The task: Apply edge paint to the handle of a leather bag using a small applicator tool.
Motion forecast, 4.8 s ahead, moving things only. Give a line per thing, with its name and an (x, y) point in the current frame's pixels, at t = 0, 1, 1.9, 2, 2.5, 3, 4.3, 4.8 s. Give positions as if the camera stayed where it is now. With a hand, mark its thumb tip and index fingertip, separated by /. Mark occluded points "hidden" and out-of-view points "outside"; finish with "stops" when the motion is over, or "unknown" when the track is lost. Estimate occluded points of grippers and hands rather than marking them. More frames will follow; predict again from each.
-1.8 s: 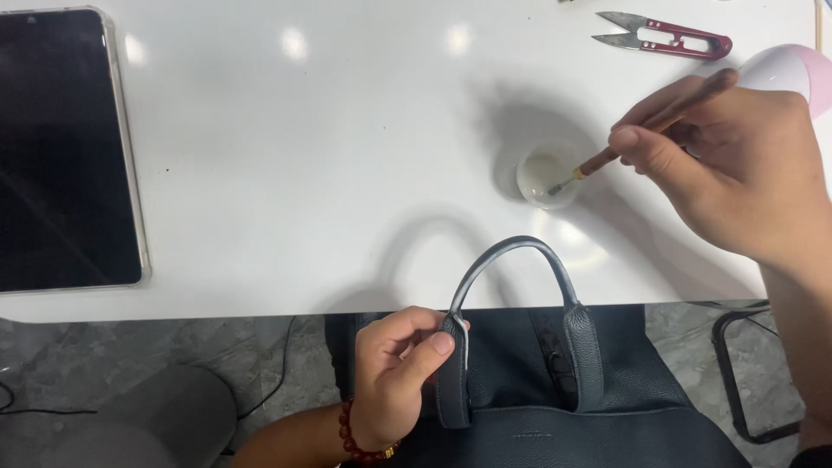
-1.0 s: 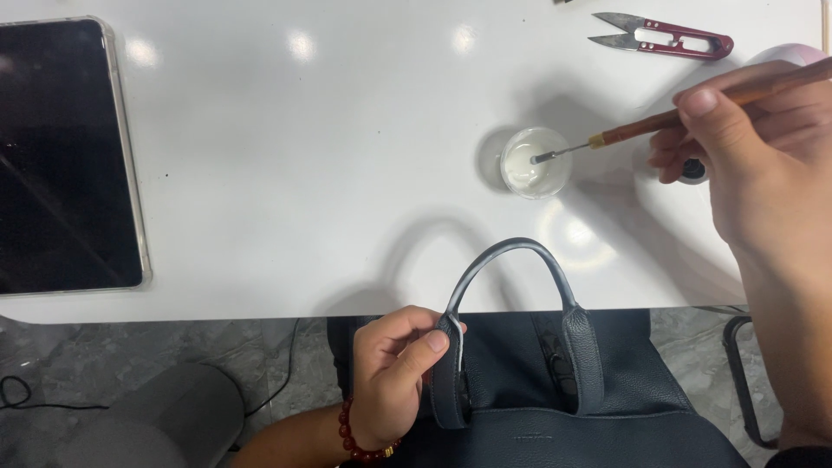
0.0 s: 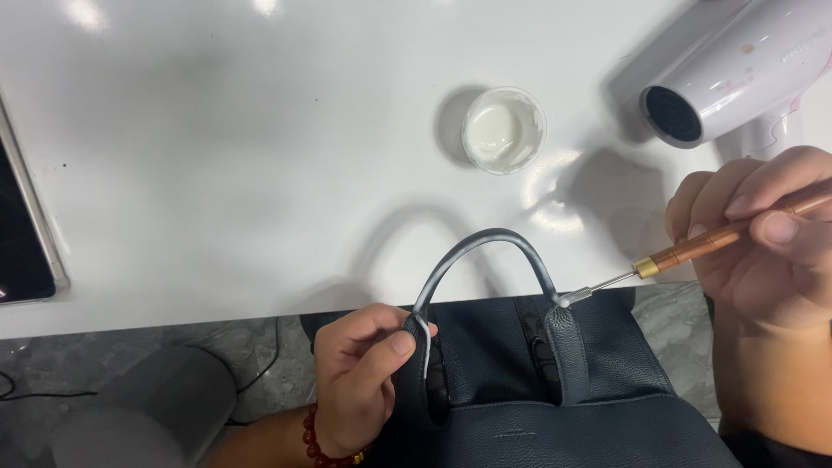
wooden-handled edge paint applicator: (702, 244) (690, 245) (692, 246) (688, 239) (689, 241) (691, 249) (702, 234) (710, 223)
dark navy leather bag: (501, 386) (497, 386) (497, 385) (497, 385) (494, 386) (494, 387) (481, 387) (479, 388)
left hand: (401, 335)/(425, 329) (407, 352)/(427, 344) (407, 352)/(427, 347) (407, 352)/(427, 346) (408, 354)/(428, 348) (410, 352)/(431, 349) (408, 357)/(429, 352) (405, 359)/(428, 353)
right hand: (775, 221)/(746, 228) (767, 211)/(740, 205) (768, 212)/(741, 204) (769, 203)/(741, 197) (769, 196)/(741, 193) (767, 197)/(738, 200) (794, 189)/(750, 184) (779, 176)/(747, 193)

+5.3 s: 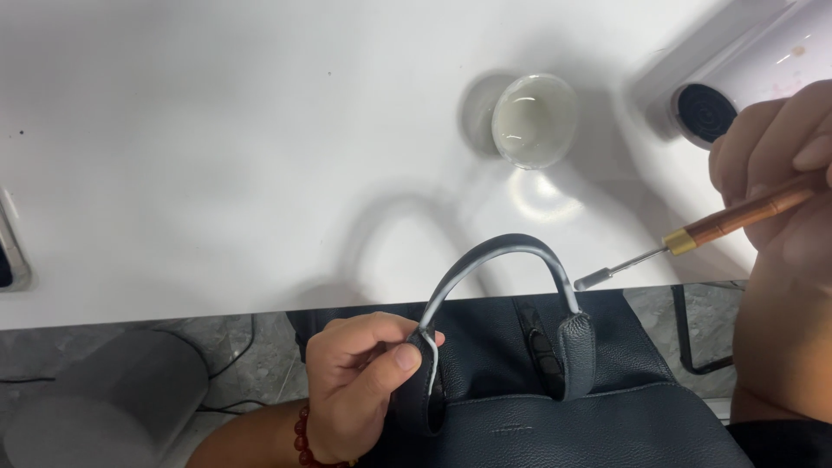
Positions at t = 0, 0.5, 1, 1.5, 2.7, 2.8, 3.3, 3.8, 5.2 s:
wooden-handled edge paint applicator: (722, 222) (751, 245) (751, 239) (743, 250) (802, 228) (797, 232) (812, 233) (827, 218) (767, 218)
dark navy leather bag: (501, 382) (512, 369) (517, 369) (504, 381) (485, 390) stops
left hand: (411, 346)/(433, 340) (398, 339)/(423, 332) (403, 346)/(426, 331) (422, 370)/(432, 357) (437, 391)/(439, 385) (441, 392)/(441, 384) (446, 392)/(446, 381) (445, 391)/(449, 383) (441, 383)/(451, 378)
right hand: outside/(779, 164) outside/(828, 185) outside (819, 235)/(783, 218) outside/(823, 145) outside/(799, 133) outside outside (827, 189)/(820, 186)

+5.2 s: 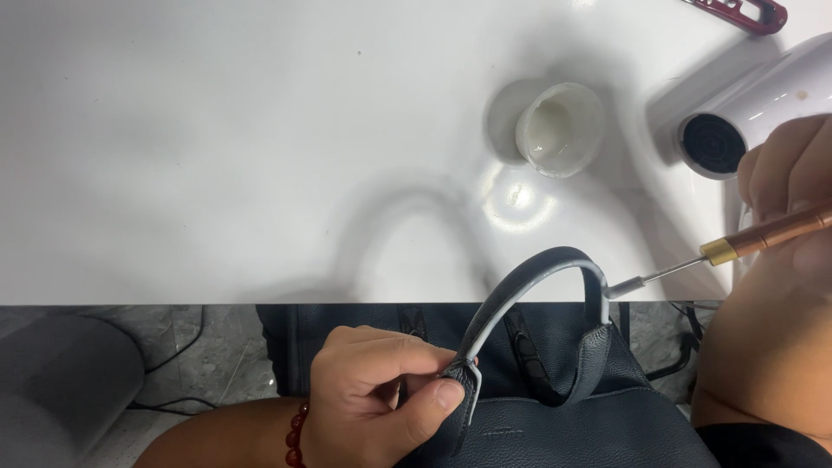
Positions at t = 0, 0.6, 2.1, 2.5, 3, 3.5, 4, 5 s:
wooden-handled edge paint applicator: (754, 238) (756, 227) (749, 218) (829, 217) outside outside (759, 247) (759, 229)
dark navy leather bag: (503, 386) (503, 386) (510, 386) (528, 382) (523, 373) (540, 377) (533, 384) (526, 393)
left hand: (455, 382)/(461, 377) (454, 381)/(461, 374) (443, 369)/(456, 357) (448, 347)/(462, 339) (437, 319)/(449, 314) (455, 323)/(466, 316) (459, 336)/(468, 325) (459, 348)/(473, 339)
right hand: (813, 215)/(799, 213) (819, 210)/(803, 206) outside/(821, 161) outside outside outside outside outside

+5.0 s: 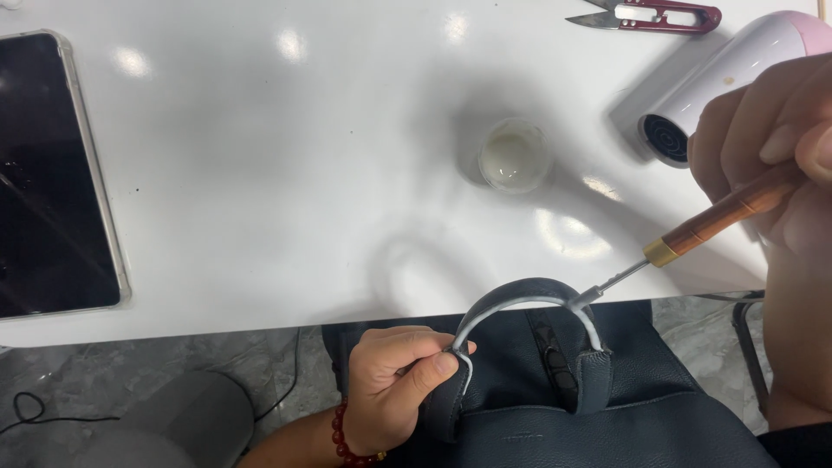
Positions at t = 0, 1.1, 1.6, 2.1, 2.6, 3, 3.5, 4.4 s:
wooden-handled edge paint applicator: (712, 221) (704, 209) (697, 131) (621, 140) (643, 137) (694, 162) (663, 391) (603, 395)
left hand: (453, 356)/(468, 348) (455, 360)/(470, 354) (454, 356)/(469, 350) (449, 352)/(461, 355) (444, 346)/(454, 356) (445, 351)/(453, 360) (457, 369)/(451, 379) (455, 385)/(449, 391)
right hand: (815, 138)/(769, 143) (808, 120)/(763, 132) outside/(770, 83) (602, 125)/(626, 124) (657, 117)/(665, 124) (767, 158)/(742, 166) (681, 423)/(685, 391) (632, 434)/(633, 396)

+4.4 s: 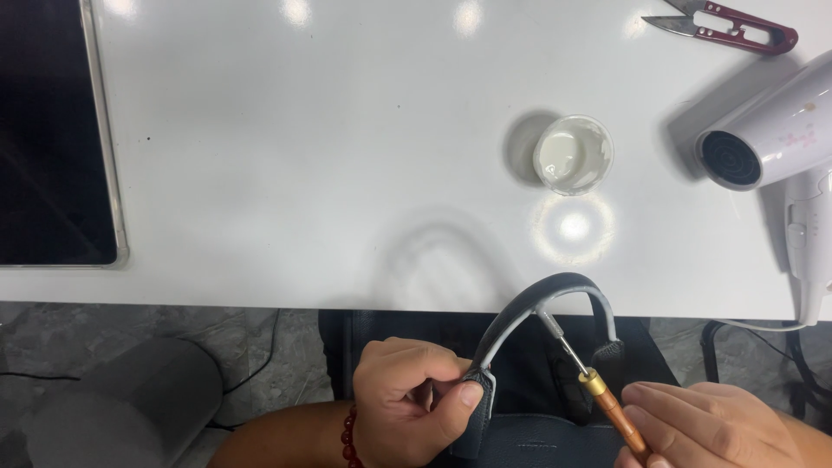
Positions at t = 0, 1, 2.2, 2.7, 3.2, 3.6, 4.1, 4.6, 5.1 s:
wooden-handled edge paint applicator: (607, 403) (620, 395) (608, 395) (603, 394) (599, 399) (600, 402) (588, 410) (628, 398) (627, 388)
right hand: (635, 444)/(636, 407) (654, 440)/(647, 404) (637, 435)/(642, 411) (633, 436)/(639, 414) (637, 445)/(638, 414) (631, 447)/(634, 417) (619, 446)/(618, 417) (651, 433)/(650, 403) (664, 435)/(655, 405)

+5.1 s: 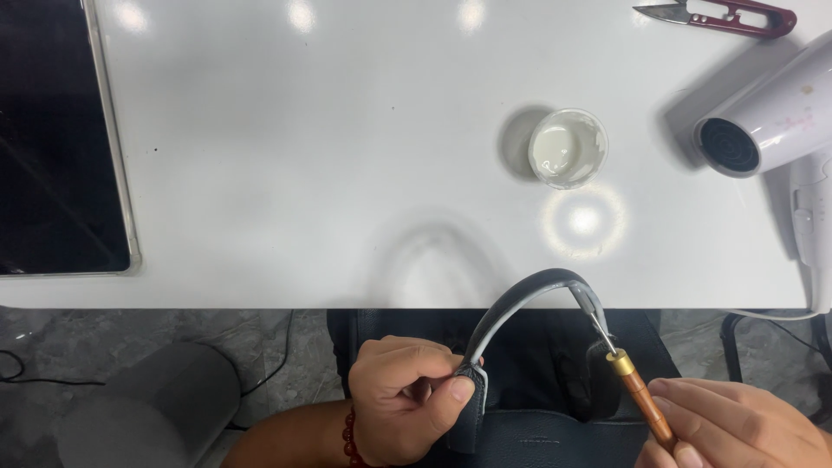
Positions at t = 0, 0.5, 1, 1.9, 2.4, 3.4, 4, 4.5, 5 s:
wooden-handled edge paint applicator: (633, 383) (631, 386) (666, 351) (827, 189) (792, 220) (794, 220) (788, 211) stops
dark navy leather bag: (536, 395) (542, 393) (544, 391) (558, 388) (552, 388) stops
left hand: (466, 377)/(466, 376) (467, 375)/(467, 372) (462, 343)/(471, 337) (468, 335)/(479, 324) (468, 337)/(478, 331) (467, 340)/(477, 334) (466, 342)/(476, 337) (467, 344)/(474, 339) (463, 347)/(470, 341)

